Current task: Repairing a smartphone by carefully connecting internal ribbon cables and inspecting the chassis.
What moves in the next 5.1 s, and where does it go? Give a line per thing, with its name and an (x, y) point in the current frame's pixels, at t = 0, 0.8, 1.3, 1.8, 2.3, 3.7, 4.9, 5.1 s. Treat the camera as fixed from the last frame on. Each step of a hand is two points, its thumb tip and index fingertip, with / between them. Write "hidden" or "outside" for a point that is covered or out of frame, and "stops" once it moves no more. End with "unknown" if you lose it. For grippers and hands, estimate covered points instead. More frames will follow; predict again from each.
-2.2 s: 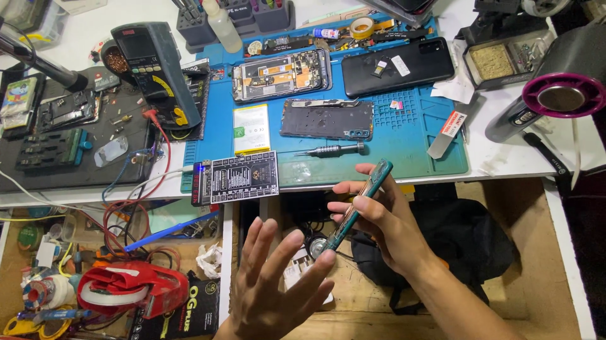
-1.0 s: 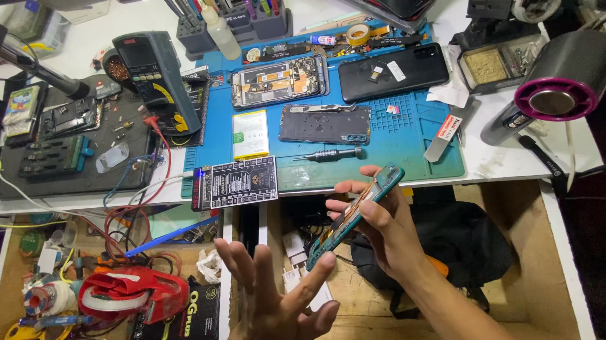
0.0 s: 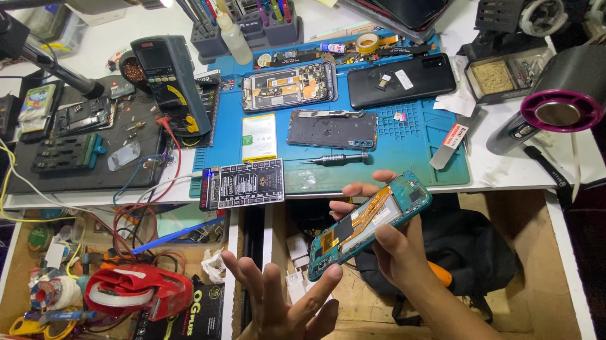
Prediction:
teal smartphone with exposed back: (369, 224) (376, 227) (378, 225) (361, 262) (333, 241) (317, 224) (355, 233) (349, 233)
left hand: (334, 303)/(340, 271) (338, 301)/(346, 274) (337, 303)/(345, 271) (301, 273)/(330, 265) (298, 251)/(312, 231) (331, 273)/(316, 240) (316, 244)/(292, 190) (318, 201)/(321, 151)
right hand: (381, 227)/(373, 178) (394, 241)/(383, 180) (394, 245)/(382, 182) (342, 291)/(381, 234) (336, 289)/(358, 230) (333, 237)/(332, 187) (352, 225)/(335, 207) (346, 224)/(334, 206)

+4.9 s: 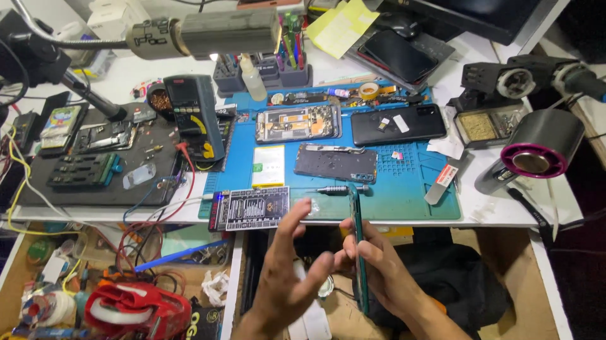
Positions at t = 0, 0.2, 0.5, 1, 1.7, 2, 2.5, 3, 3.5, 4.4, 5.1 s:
teal smartphone with exposed back: (360, 250) (354, 251) (354, 249) (355, 247) (361, 244) (361, 243) (361, 243) (361, 241) (373, 234) (431, 234) (456, 245)
left hand: (328, 255)/(310, 206) (332, 217)/(336, 174) (339, 207)/(348, 184) (336, 207)/(345, 187) (342, 203)/(349, 181) (338, 200)/(347, 182) (339, 201)/(345, 182) (341, 200)/(348, 180) (355, 203)/(363, 170) (382, 282)/(372, 251) (397, 287)/(403, 283)
right hand: (359, 242)/(342, 227) (353, 242)/(340, 226) (347, 244)/(343, 230) (346, 245)/(360, 196) (355, 236)/(370, 188) (353, 237)/(365, 190) (353, 236)/(363, 191) (352, 235)/(370, 188) (366, 223)/(385, 183) (439, 270)/(458, 184) (477, 285)/(473, 200)

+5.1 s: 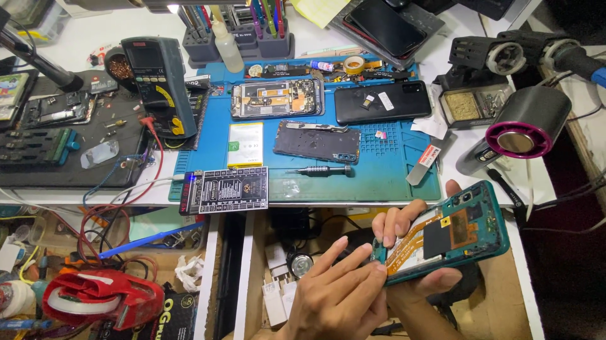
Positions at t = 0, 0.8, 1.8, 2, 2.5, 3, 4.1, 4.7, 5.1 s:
teal smartphone with exposed back: (438, 234) (437, 231) (397, 228) (392, 225) (388, 225) (398, 220) (379, 224) (378, 233) (369, 250)
left hand: (377, 279)/(383, 274) (378, 297)/(364, 289) (375, 299)/outside (376, 297)/outside (378, 302)/outside (370, 277)/(371, 261) (331, 308)/(347, 275) (364, 327)/(384, 298) (329, 298)/(338, 252)
right hand: (459, 277)/(456, 186) (468, 257)/(440, 187) (440, 210)/(364, 182) (433, 208)/(356, 181) (430, 205)/(352, 179) (438, 206)/(372, 180) (406, 196)/(334, 186) (413, 204)/(331, 194) (398, 214)/(313, 220)

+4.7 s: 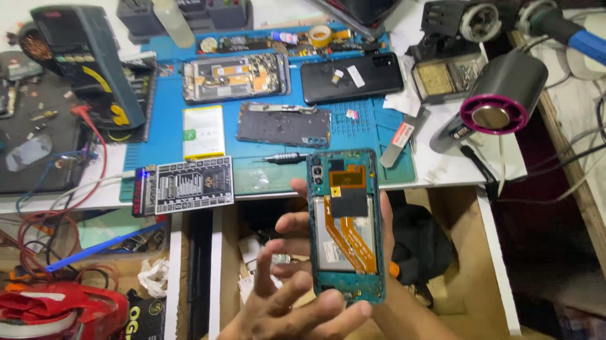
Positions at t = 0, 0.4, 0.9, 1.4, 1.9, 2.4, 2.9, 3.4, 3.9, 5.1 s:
teal smartphone with exposed back: (347, 227) (339, 245) (331, 236) (319, 231) (299, 232) (301, 230) (300, 231) (299, 231) (294, 230) (302, 231)
left hand: (333, 335)/(354, 302) (291, 314)/(300, 258) (267, 272)/(273, 213) (233, 224)/(245, 190) (256, 206)/(259, 190) (256, 205)/(261, 195) (258, 208)/(261, 197) (258, 208)/(263, 200) (249, 204)/(252, 193) (251, 198)/(252, 206)
right hand: (384, 192)/(294, 186) (368, 204)/(277, 216) (350, 206)/(266, 220) (339, 195)/(267, 215) (323, 201)/(267, 211) (318, 199)/(265, 210) (315, 198)/(263, 209) (309, 196)/(259, 207) (310, 195)/(260, 205) (300, 236)/(296, 218)

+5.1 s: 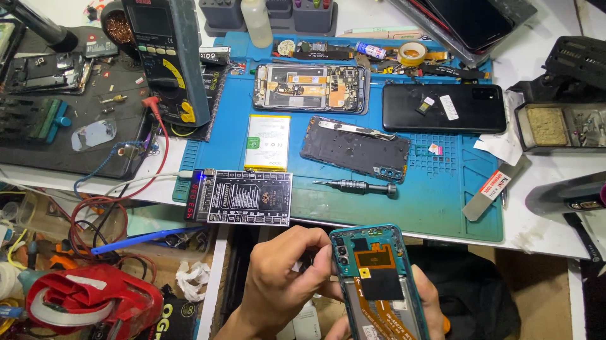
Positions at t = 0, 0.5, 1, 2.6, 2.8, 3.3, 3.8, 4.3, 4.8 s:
teal smartphone with exposed back: (379, 295) (386, 290) (389, 291) (395, 310) (382, 307) (378, 322) (354, 315) (344, 311) (342, 310)
left hand: (326, 246)/(327, 256) (331, 254)/(330, 262) (285, 224)/(289, 231) (265, 289)/(267, 241) (306, 280)/(313, 230) (344, 260)/(365, 243) (321, 265)/(329, 255) (317, 265)/(323, 259) (318, 267)/(320, 262)
right hand: (373, 298)/(362, 267) (374, 318)/(394, 253) (406, 261)/(330, 271) (384, 240)/(325, 273) (387, 252)/(317, 277) (369, 273)/(314, 292) (352, 284)/(325, 288) (354, 318)/(340, 286) (350, 321)/(335, 287)

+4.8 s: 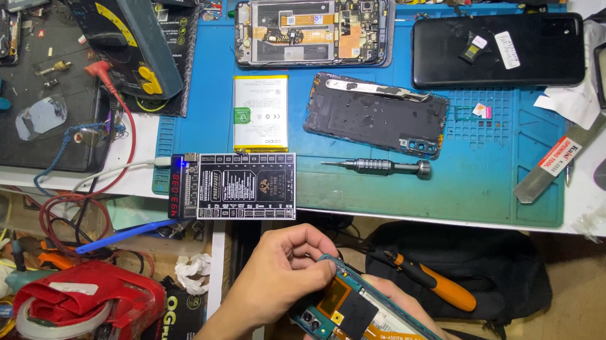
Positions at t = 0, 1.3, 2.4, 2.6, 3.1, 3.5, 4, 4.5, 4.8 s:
teal smartphone with exposed back: (363, 314) (362, 315) (492, 291) (477, 288) (414, 301) outside (489, 311) (514, 314) (512, 324)
left hand: (332, 267)/(334, 261) (343, 282)/(343, 265) outside outside/(470, 338) outside/(519, 291) (425, 331)/(510, 308) outside outside outside
right hand: (372, 324)/(352, 279) (367, 280)/(331, 282) (518, 286)/(490, 221) (471, 283)/(483, 216) (428, 313)/(435, 223) (400, 338)/(424, 228) (525, 316)/(470, 225) (570, 327)/(482, 232) (586, 327)/(472, 237)

